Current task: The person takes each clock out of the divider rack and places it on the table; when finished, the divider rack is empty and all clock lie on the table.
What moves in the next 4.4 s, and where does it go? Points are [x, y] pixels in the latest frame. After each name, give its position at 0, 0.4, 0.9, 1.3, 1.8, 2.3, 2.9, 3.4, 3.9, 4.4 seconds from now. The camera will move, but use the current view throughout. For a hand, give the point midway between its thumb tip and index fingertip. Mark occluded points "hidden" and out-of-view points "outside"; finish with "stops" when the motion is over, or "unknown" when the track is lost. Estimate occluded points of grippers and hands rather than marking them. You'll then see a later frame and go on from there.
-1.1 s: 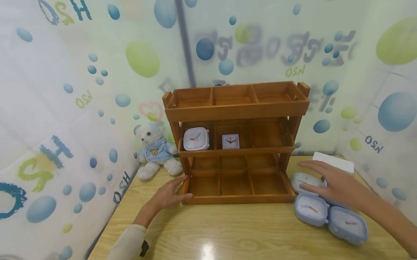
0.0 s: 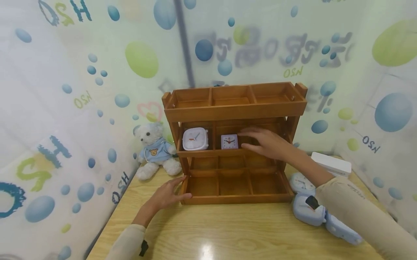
small square lavender clock: [229, 142] [229, 142] [229, 141] [227, 138] [226, 137] [231, 135] [260, 148] [284, 175] [291, 208] [296, 229]
right hand: [237, 142] [229, 141] [227, 142] [225, 141] [225, 141] [230, 140] [260, 153] [283, 180] [290, 213] [294, 235]

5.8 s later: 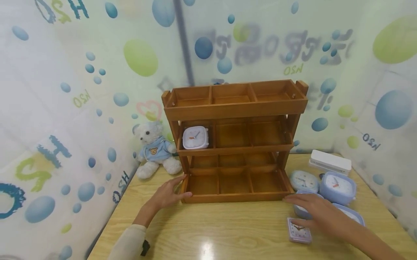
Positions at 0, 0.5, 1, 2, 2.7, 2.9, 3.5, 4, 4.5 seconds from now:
right hand: [283, 211] [256, 180] [231, 156] [200, 136] [195, 138] [194, 138] stops

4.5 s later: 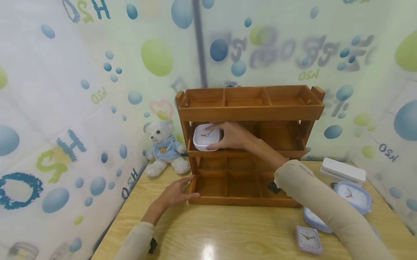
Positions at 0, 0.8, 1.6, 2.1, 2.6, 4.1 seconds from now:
white rounded square clock: [207, 137] [227, 145] [278, 158] [316, 180] [341, 221] [343, 257]
right hand: [203, 140] [224, 150] [275, 164] [312, 187] [336, 227] outside

